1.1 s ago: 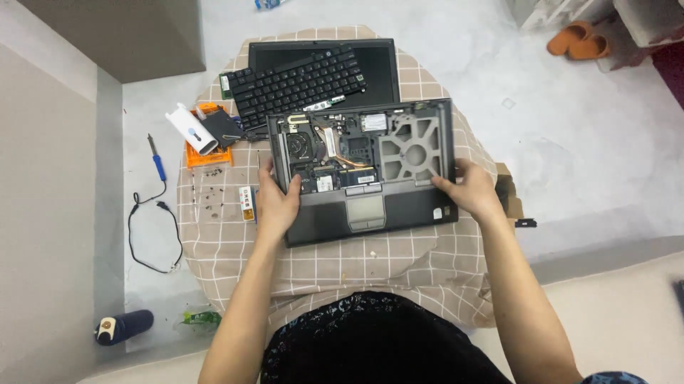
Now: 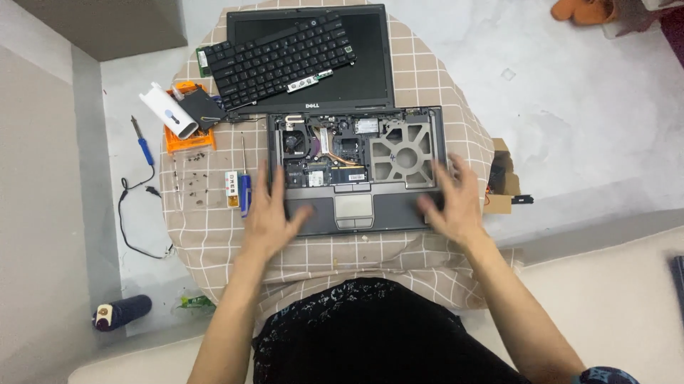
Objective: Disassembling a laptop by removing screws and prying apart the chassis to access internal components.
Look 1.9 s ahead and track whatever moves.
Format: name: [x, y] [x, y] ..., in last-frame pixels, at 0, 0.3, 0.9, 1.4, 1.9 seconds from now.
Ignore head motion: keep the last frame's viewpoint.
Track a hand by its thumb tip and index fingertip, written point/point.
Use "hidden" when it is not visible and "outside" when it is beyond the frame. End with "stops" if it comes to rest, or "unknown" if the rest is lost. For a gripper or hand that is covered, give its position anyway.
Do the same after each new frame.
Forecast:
open laptop base chassis: [356, 171] [355, 170] [355, 166] [368, 167] [370, 159]
left hand: [315, 205]/[284, 164] [315, 242]/[291, 181] [320, 233]/[289, 181] [301, 219]/[292, 186] [284, 184]/[271, 170]
right hand: [417, 195]/[430, 157] [405, 231]/[405, 195] [404, 226]/[412, 188] [444, 199]/[456, 174] [421, 158]/[425, 135]

